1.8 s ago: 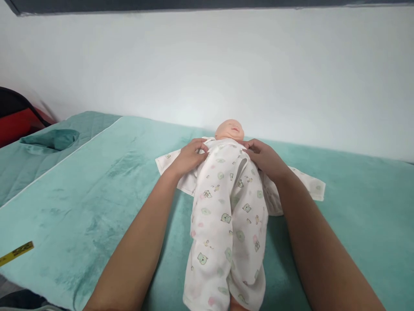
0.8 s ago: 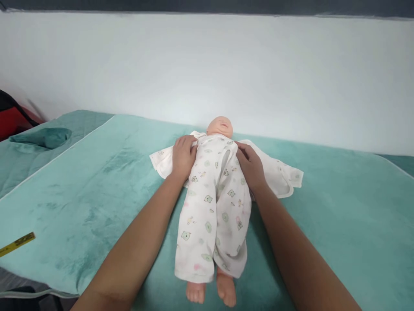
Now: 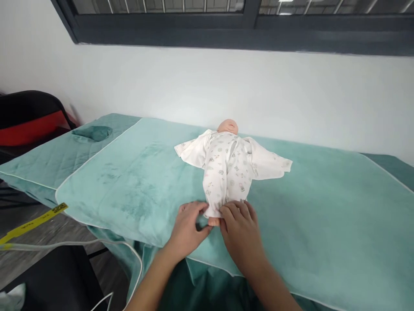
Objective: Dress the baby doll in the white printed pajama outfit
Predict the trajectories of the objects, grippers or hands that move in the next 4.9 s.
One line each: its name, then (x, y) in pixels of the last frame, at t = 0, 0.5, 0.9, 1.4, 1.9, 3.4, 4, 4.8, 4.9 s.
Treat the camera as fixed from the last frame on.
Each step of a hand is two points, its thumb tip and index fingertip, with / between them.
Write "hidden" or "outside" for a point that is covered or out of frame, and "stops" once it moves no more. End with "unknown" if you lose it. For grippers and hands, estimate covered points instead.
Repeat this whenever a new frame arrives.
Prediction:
white printed pajama pants: (227, 173) (225, 175) (225, 177) (226, 178) (229, 179) (227, 186) (229, 185) (229, 188) (229, 188)
white printed pajama shirt: (249, 155) (249, 155) (249, 155) (249, 155) (249, 155) (249, 155) (249, 155) (201, 145) (201, 145)
left hand: (208, 225)/(209, 210) (204, 221)/(208, 209) (203, 222)/(208, 211) (209, 221)/(212, 211) (241, 230)/(243, 216) (206, 156)/(207, 159) (209, 155)/(207, 166) (207, 155)/(202, 167) (206, 155)/(201, 166)
right hand: (224, 218)/(219, 217) (222, 235)/(215, 234) (238, 221)/(240, 214) (245, 226)/(243, 227) (255, 226)/(249, 232) (230, 136)/(229, 136) (219, 133)/(221, 133) (210, 141)/(211, 141) (211, 140)/(211, 141)

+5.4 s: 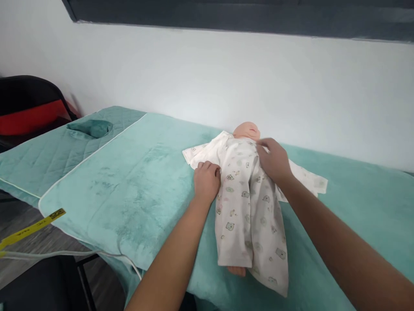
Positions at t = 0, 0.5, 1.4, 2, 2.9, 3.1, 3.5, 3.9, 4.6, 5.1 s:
white printed pajama pants: (250, 209) (245, 203) (245, 195) (251, 220) stops
white printed pajama shirt: (215, 152) (215, 152) (277, 172) (283, 177) (247, 158) (247, 160) (241, 170) (239, 169) (243, 171) (250, 172)
left hand: (217, 171)/(220, 173) (220, 175)/(224, 177) (227, 180)/(224, 168) (216, 199)/(220, 205) (195, 166)/(193, 166) (194, 165)/(193, 166) (195, 164)/(194, 166) (202, 167)/(201, 165) (225, 183)/(227, 180) (254, 194)/(257, 196)
right hand: (258, 148)/(254, 146) (262, 204)/(253, 199) (264, 209)/(255, 209) (283, 226)/(265, 232) (279, 158)/(278, 161) (260, 177)/(257, 183) (238, 146)/(234, 144) (229, 150)/(233, 147) (240, 139)/(230, 139) (259, 143)/(250, 140)

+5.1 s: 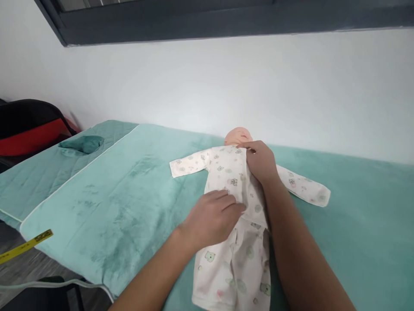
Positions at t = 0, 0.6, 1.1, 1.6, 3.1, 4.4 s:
left hand: (237, 209)/(241, 211) (235, 145)/(242, 147) (238, 144)/(238, 146) (240, 143)/(242, 144) (240, 147)/(239, 144) (238, 148)/(239, 147)
right hand: (245, 149)/(237, 146) (243, 152)/(246, 156) (246, 143)/(245, 147) (246, 145)/(245, 147) stops

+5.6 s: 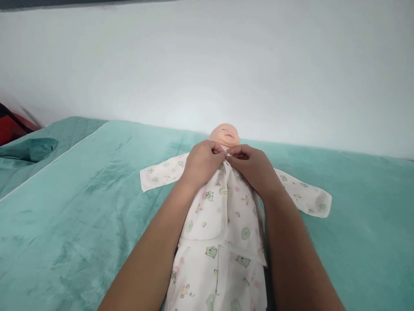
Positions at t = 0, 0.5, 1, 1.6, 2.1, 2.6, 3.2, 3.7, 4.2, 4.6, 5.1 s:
left hand: (223, 155)/(224, 159) (225, 150)/(219, 160) (225, 153)/(221, 160) (225, 149)/(218, 158) (224, 152)/(226, 151) (221, 157)/(223, 157) (222, 152)/(220, 157) (223, 150)/(225, 151) (222, 152)/(229, 152) (215, 156)/(221, 156) (216, 167)/(221, 172)
right hand: (228, 159)/(227, 156) (230, 157)/(229, 155) (237, 158)/(227, 159) (239, 155)/(227, 153) (231, 153)/(225, 150) (231, 154)/(230, 156) (228, 156)/(224, 152) (231, 151)/(229, 151) (231, 150)/(230, 149) (237, 147)/(238, 153) (229, 173)/(241, 179)

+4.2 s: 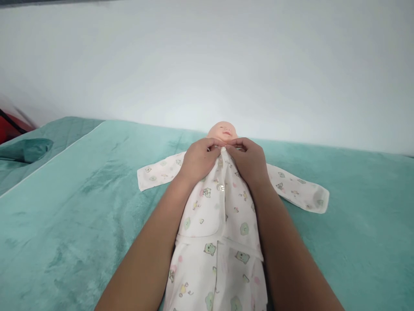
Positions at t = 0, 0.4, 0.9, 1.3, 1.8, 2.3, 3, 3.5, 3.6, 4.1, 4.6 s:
left hand: (220, 149)/(227, 149) (213, 153)/(219, 153) (215, 164)/(219, 169) (216, 168)/(220, 169) (213, 164)/(216, 168) (216, 165)/(218, 167) (220, 161)/(222, 163) (222, 160)/(221, 163) (222, 162)/(221, 163) (219, 162)/(220, 161) (219, 165)/(220, 160)
right hand: (229, 147)/(228, 147) (236, 144)/(237, 150) (227, 171)/(239, 176) (225, 168)/(229, 170) (224, 172)/(228, 175) (223, 172)/(228, 175) (228, 163)/(229, 169) (226, 163)/(229, 172) (225, 163)/(229, 173) (221, 167)/(224, 164) (225, 170)/(225, 164)

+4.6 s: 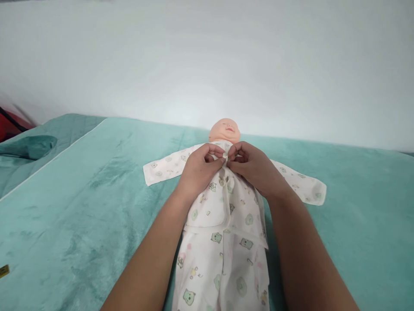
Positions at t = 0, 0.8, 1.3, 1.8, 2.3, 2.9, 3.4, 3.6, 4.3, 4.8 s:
left hand: (224, 159)/(224, 155) (222, 162)/(224, 159) (224, 163)/(224, 165) (222, 163)/(223, 165) (224, 162)/(223, 163) (219, 164)/(223, 165) (226, 192)/(226, 191) (227, 190)/(223, 193) (230, 190)/(227, 190) (229, 188)/(229, 188)
right hand: (230, 165)/(229, 159) (231, 164)/(229, 156) (232, 165)/(229, 157) (230, 162)/(230, 157) (229, 161)/(229, 155) (230, 166)/(227, 161) (232, 202)/(231, 197) (230, 198)/(231, 200) (249, 194)/(253, 200) (238, 202)/(241, 206)

